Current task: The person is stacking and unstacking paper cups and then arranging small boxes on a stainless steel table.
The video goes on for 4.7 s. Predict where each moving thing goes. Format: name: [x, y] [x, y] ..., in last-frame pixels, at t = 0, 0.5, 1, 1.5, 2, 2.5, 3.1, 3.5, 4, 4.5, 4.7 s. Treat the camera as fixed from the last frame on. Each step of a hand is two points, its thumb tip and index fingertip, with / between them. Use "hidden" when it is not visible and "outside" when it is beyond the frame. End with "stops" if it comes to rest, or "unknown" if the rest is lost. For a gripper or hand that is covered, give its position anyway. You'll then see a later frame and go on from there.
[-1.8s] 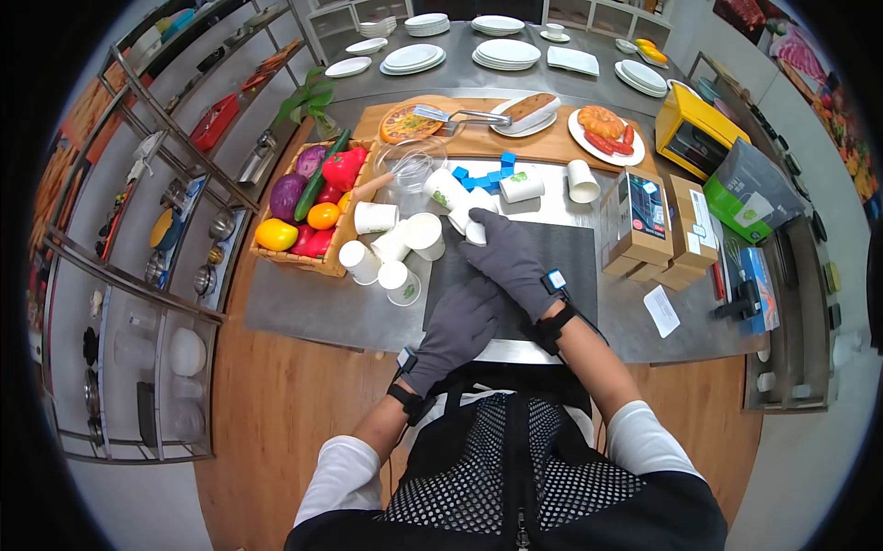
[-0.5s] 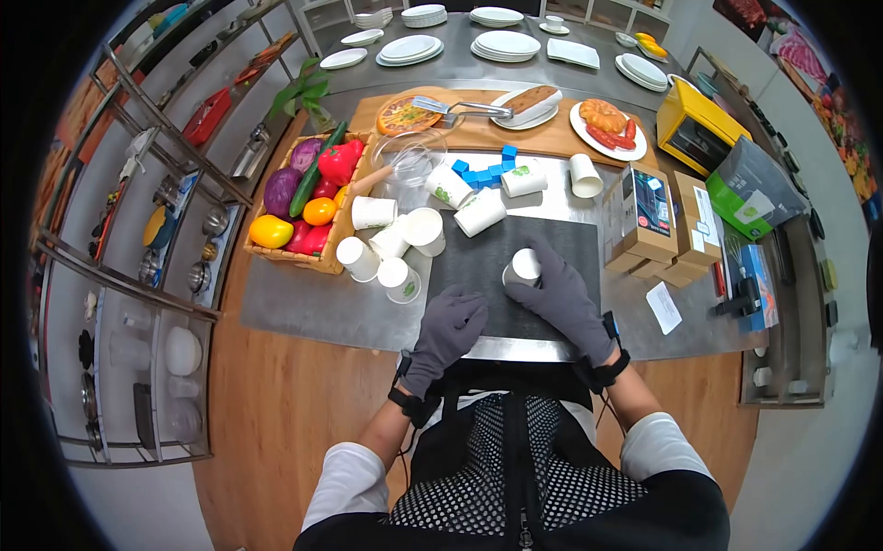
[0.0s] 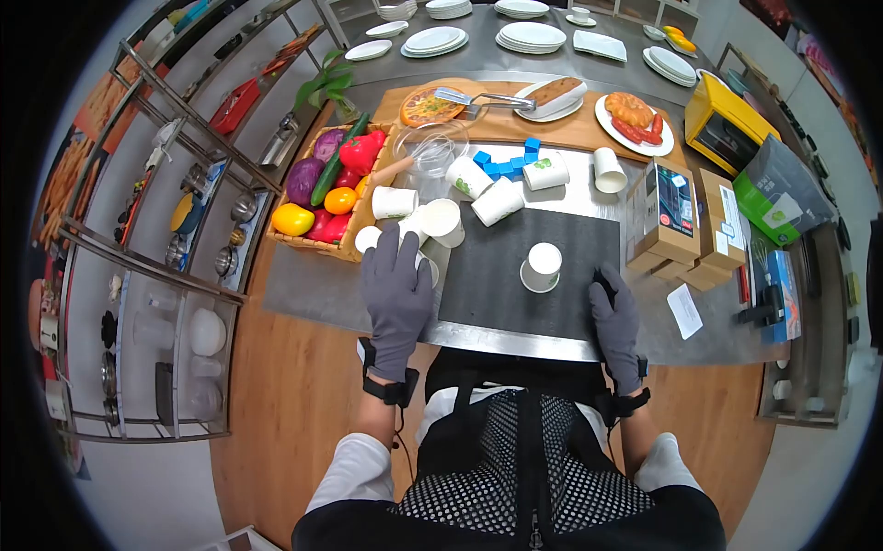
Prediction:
white paper cup: [428, 271] [427, 276] [423, 276] [555, 255] [558, 271] [558, 271] [558, 271] [558, 271] [558, 271] hidden hidden
white paper cup: [443, 222] [443, 222] [443, 222] [443, 222] [450, 223] [483, 290] [474, 292] [478, 279] [551, 247] [550, 269] [550, 269]
left hand: [420, 261]/[411, 234] [441, 274]/[423, 248] [434, 269]/[399, 239] [567, 261]/[557, 215] [444, 236]/[434, 224] [490, 274]/[478, 239] [475, 264]/[467, 244] [493, 279]/[468, 235] [570, 250]/[545, 191] [394, 251]/[368, 221] [395, 252]/[370, 216]

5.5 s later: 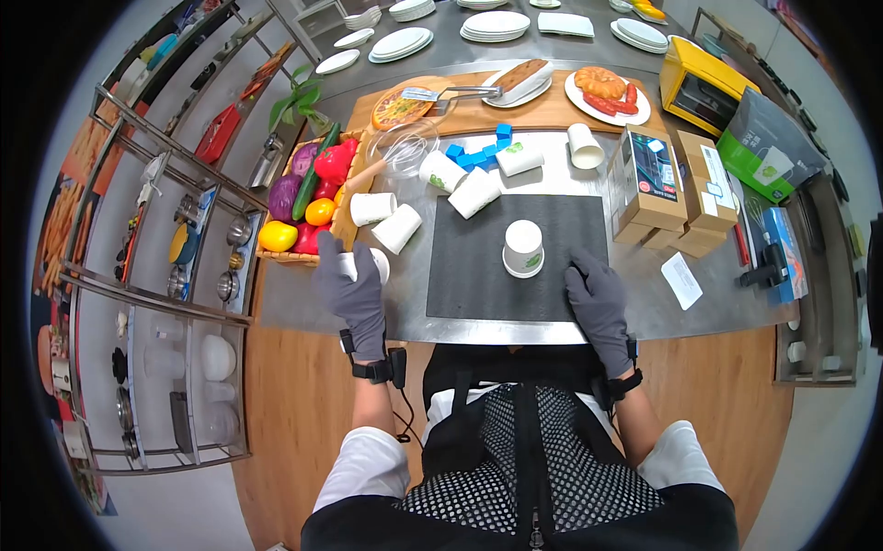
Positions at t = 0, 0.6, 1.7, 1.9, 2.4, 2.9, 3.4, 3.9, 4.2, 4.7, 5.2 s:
white paper cup: [366, 267] [523, 227] [525, 248] [525, 248] [525, 248] hidden hidden hidden hidden hidden hidden
white paper cup: [397, 229] [397, 229] [409, 233] [441, 211] [522, 233] [521, 245] stops
white paper cup: [475, 193] [475, 193] [475, 193] [475, 193] [475, 193] [475, 193] [491, 187] [454, 222] [456, 230] [522, 224] [525, 239]
left hand: [361, 242]/[334, 232] [555, 214]/[561, 190] [423, 236]/[404, 205] [460, 216]/[414, 165] [513, 224]/[470, 166] [485, 209]/[470, 169] [501, 215]/[483, 173] [455, 239]/[442, 203] [468, 224]/[458, 203] [517, 171]/[525, 140] [533, 184]/[545, 158]

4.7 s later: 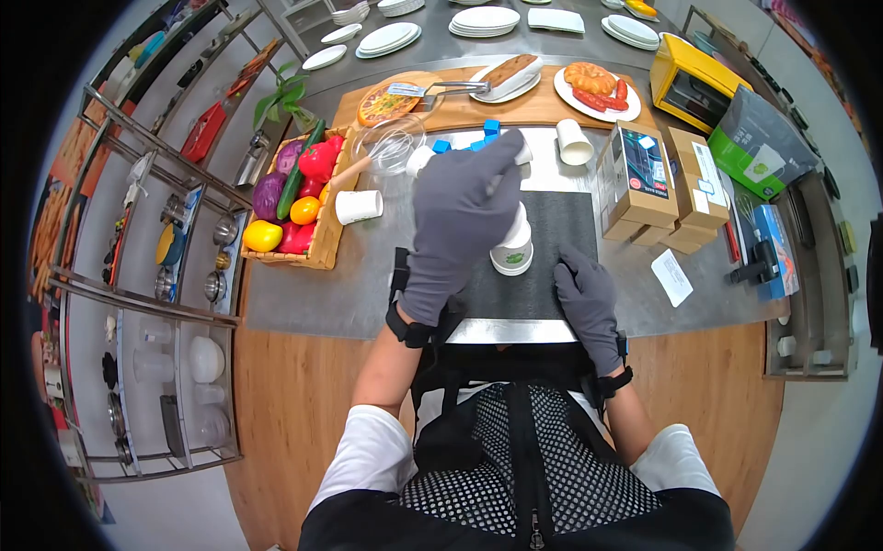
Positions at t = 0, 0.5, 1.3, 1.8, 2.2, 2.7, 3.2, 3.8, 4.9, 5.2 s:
white paper cup: [510, 223] [513, 238] [513, 247] [513, 247] [513, 247] hidden hidden hidden hidden hidden
white paper cup: [359, 205] [359, 205] [370, 238] [408, 208] [507, 224] [495, 251] [495, 251] [495, 251] [495, 251] hidden
white paper cup: [523, 153] [523, 153] [523, 153] [523, 153] [523, 153] [523, 153] [523, 153] [493, 156] [490, 236] [489, 251]
left hand: [506, 168]/[514, 137] [522, 182]/[535, 155] [372, 238]/[370, 202] [431, 222]/[400, 174] [529, 235]/[505, 182] [492, 278]/[469, 228] [481, 281]/[468, 234] [454, 281]/[442, 245] [453, 280]/[442, 244] [422, 246]/[417, 224]
right hand: [558, 268]/[562, 249] [561, 268]/[563, 250] [558, 269]/[562, 252] [561, 268]/[564, 253] [560, 269]/[563, 250] [557, 271]/[561, 251] [515, 272]/[516, 240] [508, 157]/[493, 137] [489, 253]/[503, 176] [545, 258]/[562, 226]

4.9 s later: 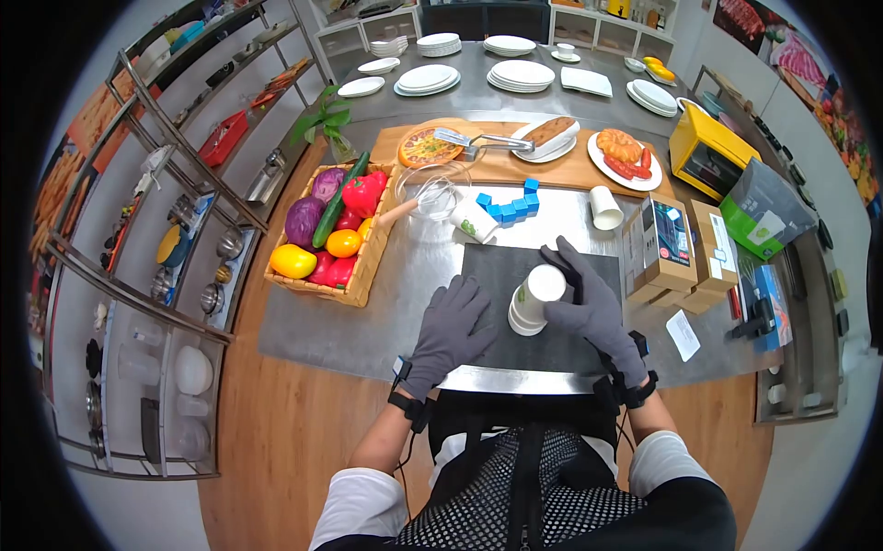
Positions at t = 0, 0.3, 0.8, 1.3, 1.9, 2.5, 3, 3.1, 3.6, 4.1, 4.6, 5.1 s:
white paper cup: [473, 220] [473, 220] [483, 230] [500, 221] [531, 284] [533, 306] [533, 306] [533, 306] [533, 306] [533, 306] hidden hidden
white paper cup: [604, 208] [604, 208] [604, 208] [604, 208] [604, 208] [604, 208] [593, 197] [586, 199] [564, 255] [539, 290] [529, 296] [513, 297]
left hand: [492, 331]/[485, 295] [468, 297]/[465, 275] [477, 222]/[484, 212] [519, 244]/[506, 199] [552, 305]/[534, 252] [498, 332]/[492, 296] [498, 329]/[491, 298] [496, 329]/[490, 297] [496, 328]/[491, 297] [496, 329]/[491, 295] [484, 317]/[481, 286] [509, 330]/[487, 276]
right hand: [543, 310]/[557, 239] [579, 316]/[595, 287] [578, 324]/[588, 301] [578, 319]/[588, 300] [579, 320]/[589, 299] [583, 242]/[597, 214] [586, 209]/[607, 187] [579, 212]/[602, 194] [554, 278]/[571, 217] [553, 321]/[574, 258] [571, 337]/[580, 298] [523, 327]/[527, 291]

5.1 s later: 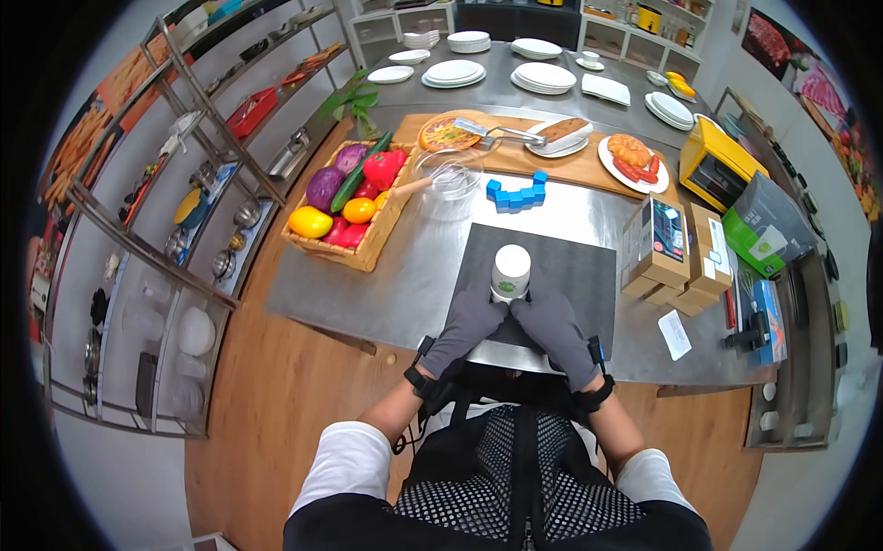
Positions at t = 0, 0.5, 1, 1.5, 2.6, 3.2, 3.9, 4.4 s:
white paper cup: [510, 273] [415, 239] stops
cardboard box with dark printed front: [665, 240] [665, 240] [665, 240] [665, 240] [662, 234] [654, 229] [567, 277] [561, 274]
left hand: [504, 305]/[489, 253] [415, 268]/[397, 232] [439, 298]/[445, 280] [469, 298]/[468, 282] [480, 299]/[477, 284] [479, 297]/[475, 283] [476, 298]/[473, 277] [487, 338]/[477, 288]
right hand: [517, 301]/[524, 270] [421, 266]/[431, 241] [585, 318]/[587, 290] [592, 328]/[598, 304] [648, 245]/[683, 223] [643, 249]/[681, 230] [571, 300]/[599, 276] [559, 302]/[589, 274]

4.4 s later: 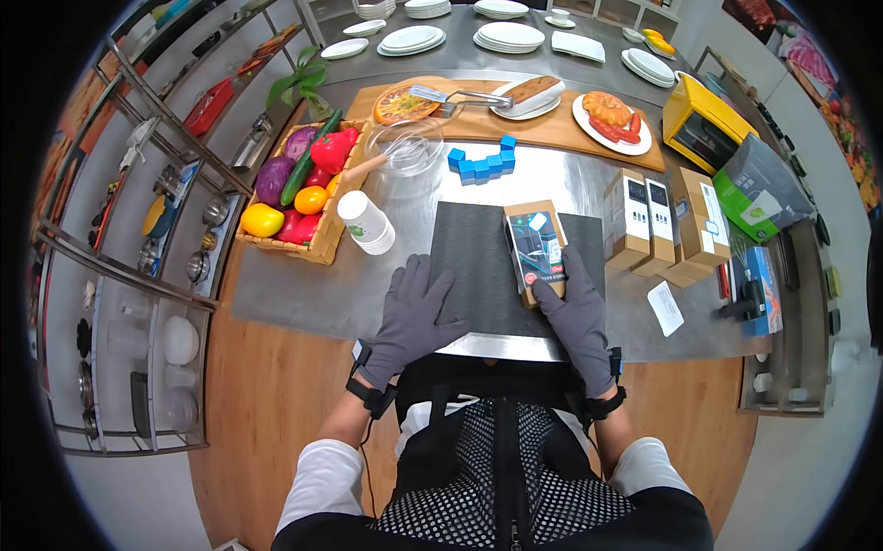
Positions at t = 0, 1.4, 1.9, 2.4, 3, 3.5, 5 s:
cardboard box with dark printed front: [537, 251] [476, 262] [467, 257] [468, 248] stops
cardboard box with white labels: [702, 215] [702, 215] [702, 215] [702, 215] [704, 213] [568, 236] [522, 247]
left hand: [460, 327]/[444, 273] [458, 324]/[433, 263] [458, 313]/[434, 261] [456, 307]/[447, 267] stops
right hand: [536, 284]/[568, 249] [490, 303]/[507, 257] [475, 307]/[498, 255] [546, 258]/[578, 215] [691, 237]/[728, 230] [560, 269]/[606, 237] [613, 250]/[645, 224]

